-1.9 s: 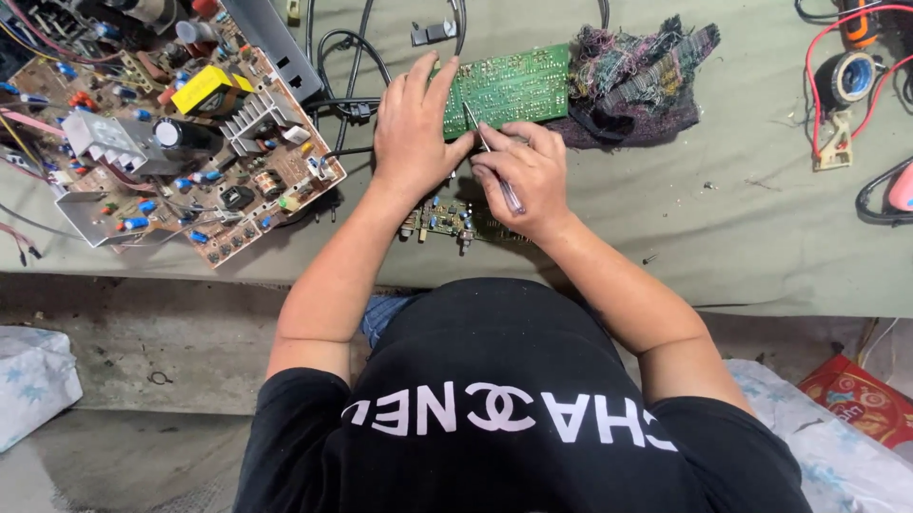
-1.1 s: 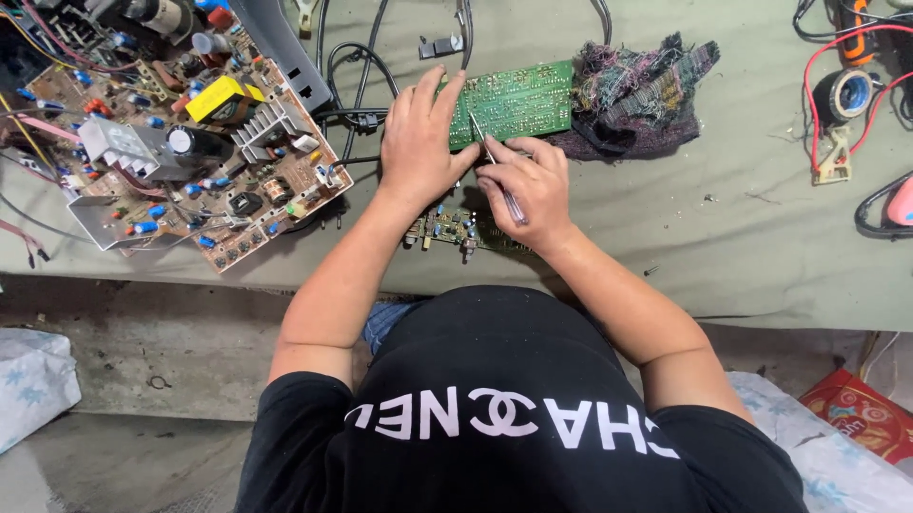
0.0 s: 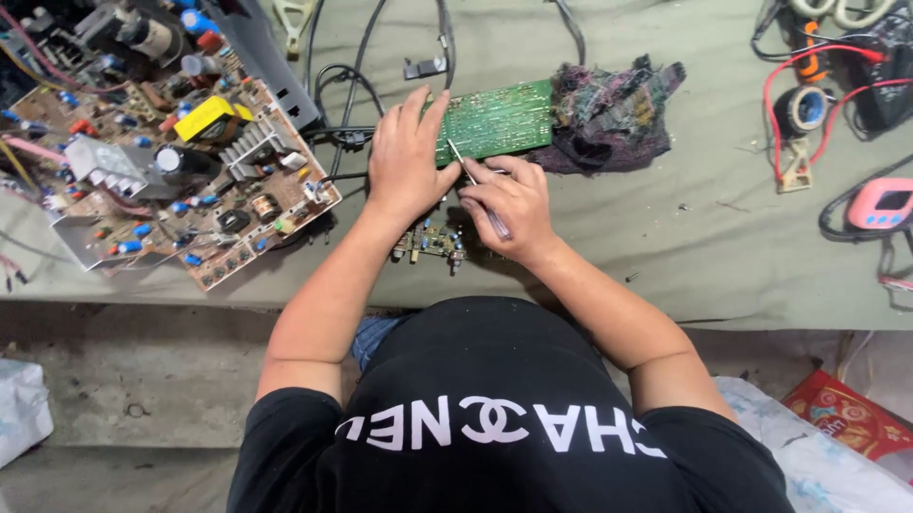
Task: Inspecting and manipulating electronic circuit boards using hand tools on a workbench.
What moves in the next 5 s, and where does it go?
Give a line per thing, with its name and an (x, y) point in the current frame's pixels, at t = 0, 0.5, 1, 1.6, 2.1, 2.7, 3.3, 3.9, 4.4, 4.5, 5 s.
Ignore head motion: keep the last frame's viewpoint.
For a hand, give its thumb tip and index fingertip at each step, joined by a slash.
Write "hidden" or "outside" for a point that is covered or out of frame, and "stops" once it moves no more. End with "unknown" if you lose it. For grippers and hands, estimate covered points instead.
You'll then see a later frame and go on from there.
screwdriver with clear and red handle: (481, 192) (480, 196) (479, 194) (481, 193) (493, 185) (493, 183) (493, 176) (489, 177) (497, 179) (497, 184) (556, 222)
right hand: (465, 195)/(463, 195) (463, 197)/(460, 192) (462, 195)/(460, 192) (463, 196)/(461, 195) (480, 200)/(478, 198) (478, 197)/(475, 197) (478, 189)/(474, 190) (473, 193)/(468, 193) (482, 195)/(478, 198) (479, 198)/(476, 200) (513, 235)/(519, 183)

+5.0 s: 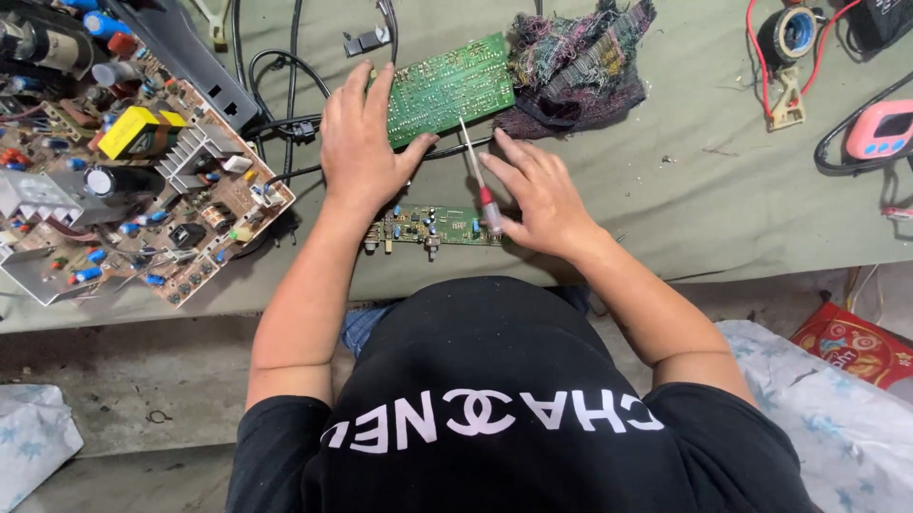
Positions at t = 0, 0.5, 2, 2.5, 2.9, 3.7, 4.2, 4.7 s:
green and brown circuit board with knobs: (439, 93) (440, 94) (460, 108) (484, 120) (466, 127) (380, 76) (369, 74) (393, 70)
dark multicolored rag: (578, 71) (585, 61) (533, 78) (537, 93) (525, 111) (466, 149) (460, 149) (485, 100)
left hand: (433, 132)/(386, 66) (437, 137)/(394, 63) (463, 118)/(471, 120) (484, 137)/(468, 157) (455, 129)/(473, 138) (366, 87)/(376, 83) (357, 83)/(355, 51) (396, 88)/(395, 71)
right hand: (486, 211)/(485, 156) (524, 104)/(544, 69) (524, 39)/(510, 53) (535, 36)/(527, 58) (513, 76)/(484, 66) (476, 90)/(475, 89) (475, 88)/(475, 88) (502, 73)/(488, 75)

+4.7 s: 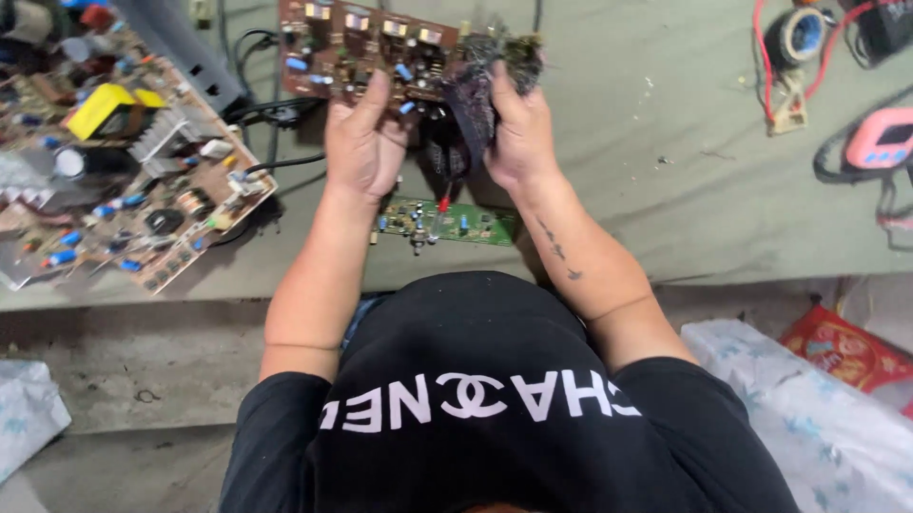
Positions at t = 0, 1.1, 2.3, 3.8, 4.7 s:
green and brown circuit board with knobs: (382, 57) (423, 80) (378, 58) (352, 48) (439, 96)
dark multicolored rag: (478, 93) (526, 69) (441, 138) (523, 77) (493, 111)
left hand: (385, 76)/(385, 58) (431, 114)/(455, 127) (394, 89)/(370, 57) (378, 76)/(340, 48) (451, 128)/(425, 73)
right hand: (496, 66)/(482, 67) (534, 48)/(529, 18) (446, 104)/(464, 107) (571, 40)/(580, 25) (484, 76)/(474, 48)

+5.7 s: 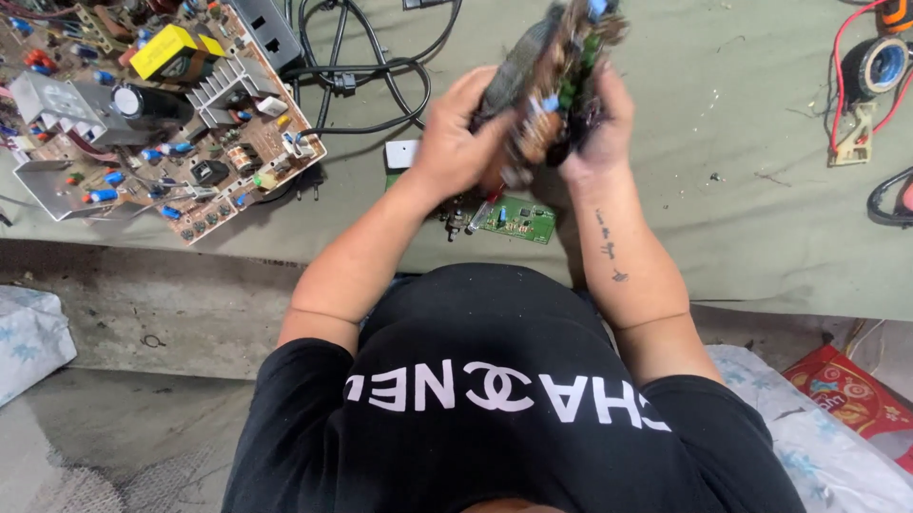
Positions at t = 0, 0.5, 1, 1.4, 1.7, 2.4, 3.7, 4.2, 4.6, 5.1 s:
green and brown circuit board with knobs: (556, 88) (628, 145) (644, 104) (635, 121) (624, 111) (559, 85) (551, 86) (536, 98) (537, 93) (532, 100)
dark multicolored rag: (516, 74) (518, 73) (499, 67) (541, 92) (524, 89) (504, 70) (495, 67) (484, 79) stops
left hand: (517, 110)/(521, 78) (420, 52)/(419, 27) (422, 57)/(420, 25) (555, 166)/(517, 46) (511, 116)/(512, 78) (487, 86)/(501, 70) (467, 59)/(503, 86) (498, 86)/(503, 74) (508, 98)/(515, 60) (502, 90)/(511, 71)
right hand: (601, 63)/(561, 49) (639, 124)/(618, 131) (669, 68)/(650, 44) (655, 59)/(611, 29) (621, 63)/(602, 25) (583, 61)/(652, 10) (578, 70)/(642, 10) (547, 86)/(616, 24) stops

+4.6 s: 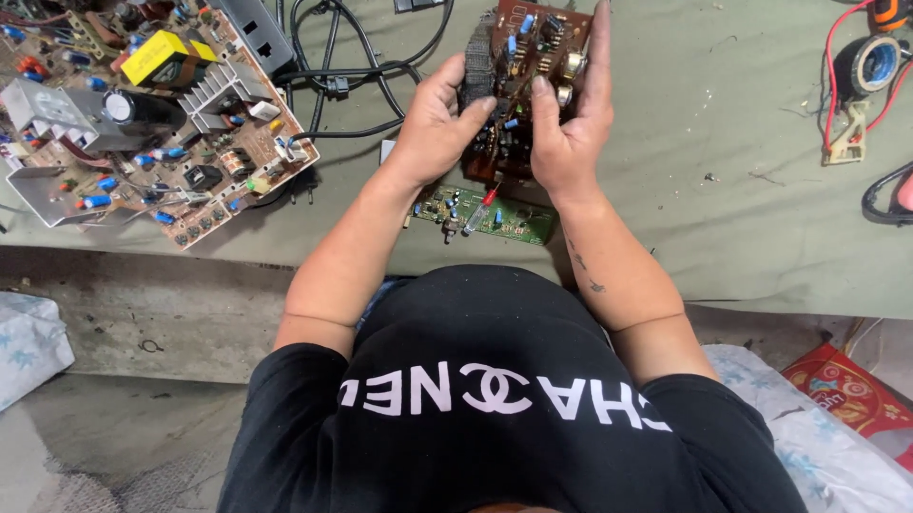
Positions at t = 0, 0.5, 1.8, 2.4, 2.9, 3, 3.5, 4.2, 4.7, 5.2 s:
green and brown circuit board with knobs: (525, 93) (519, 99) (586, 99) (507, 126) (498, 127) (500, 127) (505, 113) (586, 83) (586, 99) (583, 71)
dark multicolored rag: (478, 71) (474, 75) (467, 53) (468, 51) (461, 43) (466, 40) (448, 13) (507, 70) (503, 100) (470, 72)
left hand: (497, 98)/(503, 60) (490, 90)/(499, 71) (386, 32)/(413, 23) (466, 83)/(451, 59) (449, 71)/(453, 65) (456, 69)/(462, 63) (421, 54)/(416, 41) (505, 127)/(516, 117) (517, 133)/(524, 98) (450, 78)/(443, 45)
right hand: (543, 78)/(606, 14) (540, 82)/(603, 18) (621, 73)/(674, 12) (514, 118)/(534, 43) (503, 118)/(530, 41) (505, 120)/(531, 44) (509, 108)/(529, 34) (627, 57)/(690, 20) (649, 58)/(700, 22) (645, 44)/(670, 19)

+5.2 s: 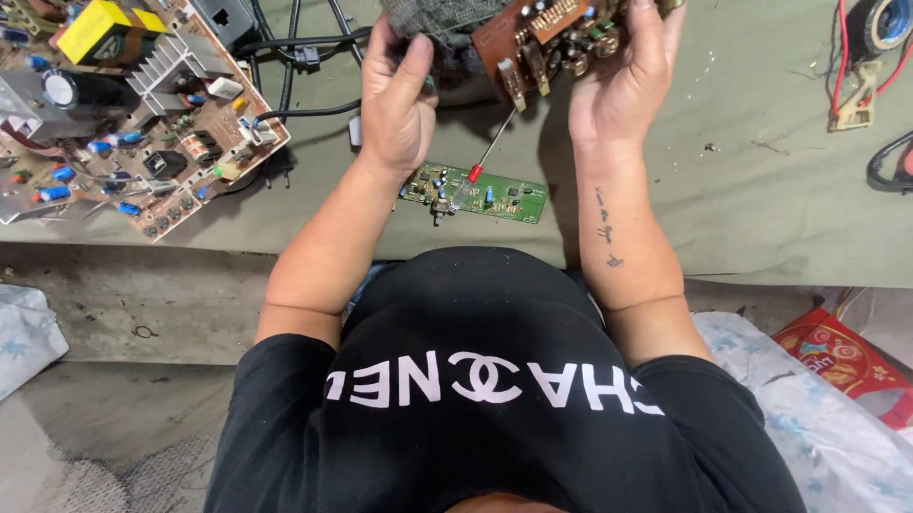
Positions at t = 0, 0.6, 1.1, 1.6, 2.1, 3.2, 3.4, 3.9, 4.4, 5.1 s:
green and brown circuit board with knobs: (571, 31) (527, 67) (566, 15) (535, 8) (537, 8) (513, 15) outside outside (557, 4) outside
dark multicolored rag: (445, 36) (419, 31) (441, 39) (416, 64) (398, 33) (367, 13) (378, 4) (402, 35) (424, 66) (354, 14)
left hand: (423, 43)/(414, 5) (363, 4)/outside (454, 56)/(446, 7) (405, 25)/outside (402, 22)/(416, 8) (376, 14)/(379, 6) (331, 9)/outside (401, 24)/(395, 4) (412, 42)/(405, 76) (301, 13)/outside
right hand: outside (592, 14)/outside outside (584, 28)/(577, 37) (585, 38)/outside (619, 13)/outside outside (642, 27)/outside (662, 20)/outside (734, 7)/outside

